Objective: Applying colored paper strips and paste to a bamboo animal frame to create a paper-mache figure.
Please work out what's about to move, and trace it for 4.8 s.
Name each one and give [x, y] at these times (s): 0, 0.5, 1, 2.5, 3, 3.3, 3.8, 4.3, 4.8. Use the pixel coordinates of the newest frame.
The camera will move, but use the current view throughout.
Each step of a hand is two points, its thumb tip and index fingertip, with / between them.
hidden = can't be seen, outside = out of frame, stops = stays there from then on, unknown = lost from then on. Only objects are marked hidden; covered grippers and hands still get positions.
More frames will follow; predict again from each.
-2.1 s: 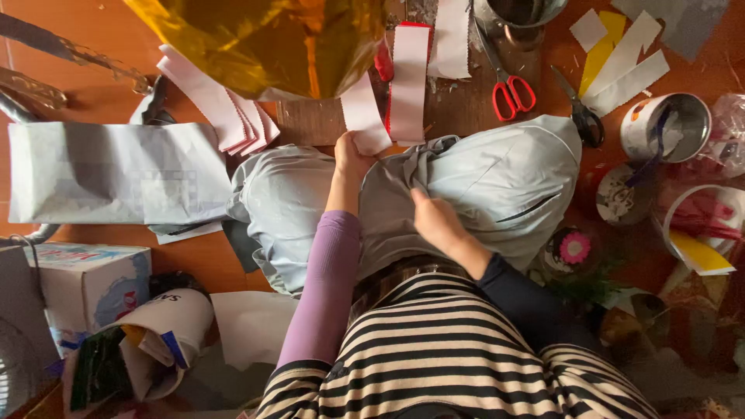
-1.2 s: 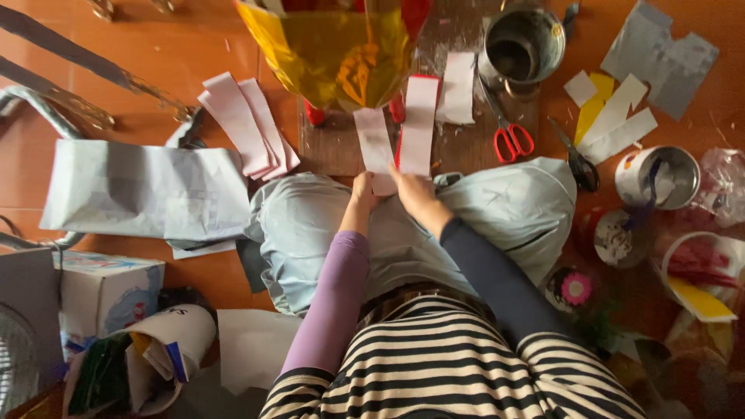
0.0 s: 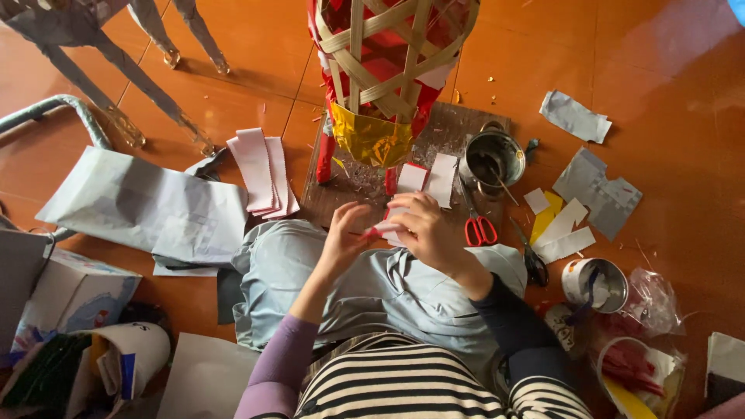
red paper strip with white back: [389, 226] [420, 170] hidden outside outside outside outside outside hidden
left hand: [375, 233]/[365, 210] [275, 178]/[265, 168] outside outside [305, 4]/outside [310, 7]/outside [308, 9]/outside [309, 43]/[335, 23] [354, 235]/[361, 232]
right hand: [399, 226]/[390, 220] [540, 154]/[531, 151] outside outside [490, 3]/outside outside outside [465, 25]/outside [395, 254]/[394, 242]

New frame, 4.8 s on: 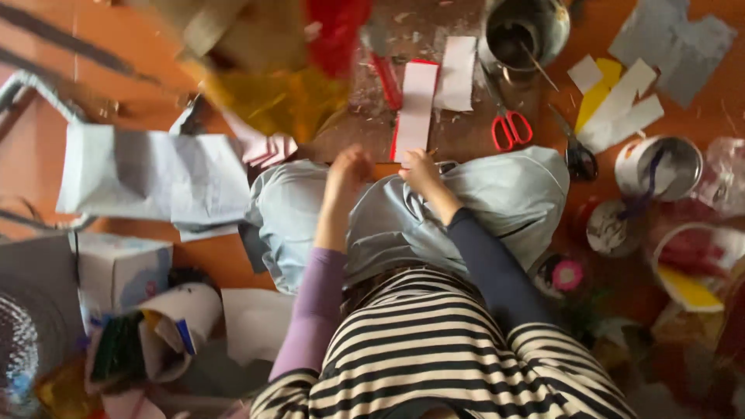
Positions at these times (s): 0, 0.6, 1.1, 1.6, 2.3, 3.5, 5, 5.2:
red paper strip with white back: [414, 111] [422, 110] [387, 137] [365, 143] [372, 150] [370, 146] [374, 160] [375, 163]
thin wooden paste stick: [539, 66] [539, 66] [539, 66] [537, 47] hidden [367, 195] [377, 139] [391, 138]
left hand: [349, 152]/[357, 147] [371, 166]/[379, 165] [379, 167]/[387, 167] [369, 162]/[377, 160] stops
right hand: [404, 161]/[401, 147] [406, 156]/[417, 149] [397, 198]/[399, 184] [529, 72]/[526, 69] [485, 169]/[477, 170] [427, 214]/[423, 210] [398, 157]/[385, 141] [413, 157]/[403, 136]

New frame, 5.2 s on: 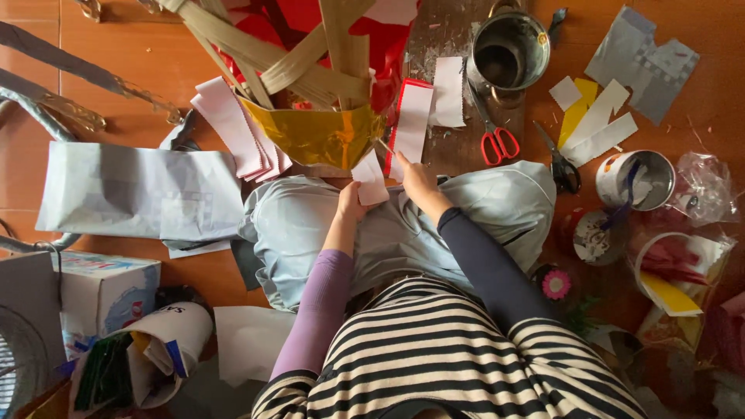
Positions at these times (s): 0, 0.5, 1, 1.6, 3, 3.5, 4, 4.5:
red paper strip with white back: [368, 175] [359, 158] [359, 150] [382, 151] outside outside outside outside
thin wooden paste stick: [387, 148] [396, 159] [524, 65] hidden hidden hidden [595, 119] [595, 119]
left hand: [361, 179]/[371, 176] [359, 174]/[373, 171] [363, 161]/[375, 157] [368, 160]/[372, 147] unknown
right hand: [405, 169]/[395, 149] [422, 184]/[417, 168] [531, 91]/[535, 71] [411, 158]/[412, 152] outside outside outside outside

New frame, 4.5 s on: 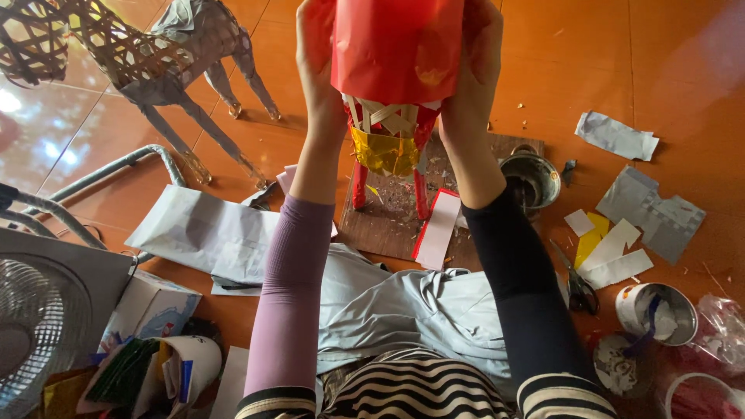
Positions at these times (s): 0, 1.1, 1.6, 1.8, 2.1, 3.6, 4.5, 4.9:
red paper strip with white back: [396, 49] hidden [366, 142] stops
red paper strip with white back: [438, 229] [438, 229] [447, 259] [448, 260] [432, 270] [392, 274] [404, 304] [397, 279]
thin wooden paste stick: [523, 200] [523, 200] [523, 200] [523, 200] [523, 200] [546, 220] [491, 265] [392, 266]
left hand: [351, 31]/[339, 1] [312, 179]/[332, 164] [393, 300]/[399, 301] [393, 300]/[399, 301] [402, 295]/[409, 300] [396, 296]/[403, 294] stops
right hand: [451, 40]/[459, 9] [472, 186]/[460, 187] [433, 301]/[435, 293] [432, 296]/[435, 295] [407, 310]/[410, 299] [546, 243]/[544, 238] [505, 296]/[495, 291] [427, 296]/[417, 284]

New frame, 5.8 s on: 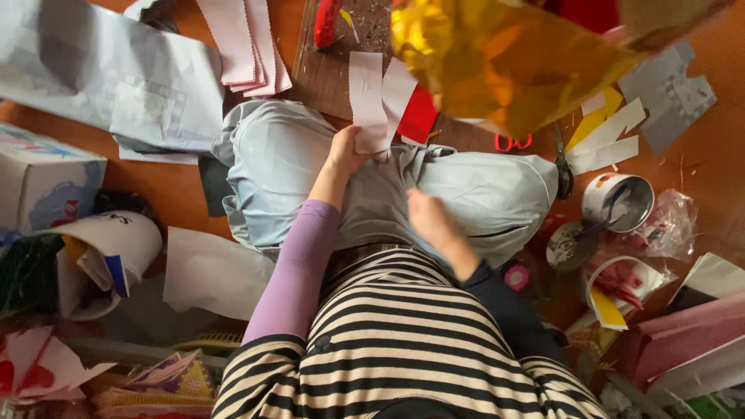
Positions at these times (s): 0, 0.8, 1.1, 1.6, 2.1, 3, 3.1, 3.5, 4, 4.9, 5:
red paper strip with white back: [368, 101] [373, 122] [373, 122] [372, 110] [357, 110] [369, 162] [388, 183] [557, 374] hidden hidden hidden
thin wooden paste stick: [397, 170] hidden hidden [402, 103] [460, 94] [586, 75] stops
left hand: [359, 124]/[365, 126] [361, 121]/[373, 119] [363, 119]/[377, 119] [361, 117]/[375, 116] [358, 108]/[376, 107] [375, 130]/[369, 104] [389, 147]/[379, 106] [318, 164]/[319, 156] unknown
right hand: [413, 196]/[409, 191] [403, 120]/[400, 118] [390, 104]/[386, 93] [409, 120]/[396, 93] [476, 125]/[482, 109] [416, 150]/[411, 143] [420, 169]/[413, 161] [680, 231]/[685, 211] outside unknown

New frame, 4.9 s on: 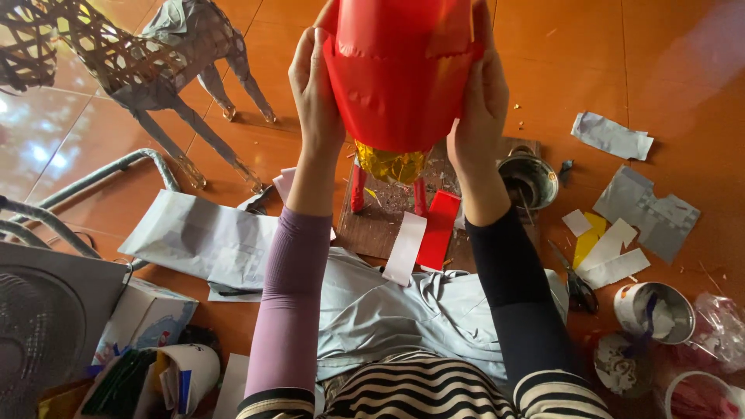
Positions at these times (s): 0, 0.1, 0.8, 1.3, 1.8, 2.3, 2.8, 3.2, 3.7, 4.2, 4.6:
red paper strip with white back: [398, 102] [400, 105] [396, 109] [398, 109] [392, 109] [376, 110] [374, 114] [383, 164] stops
red paper strip with white back: [405, 248] [405, 248] [405, 248] [405, 248] [405, 248] [405, 248] [405, 248] [405, 248] [415, 280] [416, 272] [411, 270]
thin wooden paste stick: [525, 204] [525, 204] [525, 204] [525, 204] [525, 204] [525, 204] [525, 204] [525, 204] [527, 222] [532, 217] [519, 225]
left hand: [322, 36]/[341, 14] [322, 37]/[348, 19] [333, 44]/[348, 39] [348, 58]/[348, 39] [340, 62]/[326, 34] [305, 130]/[341, 104] [310, 133]/[347, 109] [346, 230]/[353, 221] [402, 291]/[398, 282] [403, 295]/[392, 283] [396, 292]/[393, 291]
right hand: [475, 61]/[476, 20] [475, 65]/[468, 32] [468, 79]/[454, 77] [457, 76]/[447, 74] [440, 81]/[464, 45] [447, 113]/[436, 71] [434, 127]/[407, 107] [421, 279]/[428, 263] [502, 251]/[511, 257] [539, 235]/[535, 231] [517, 257]/[517, 248]

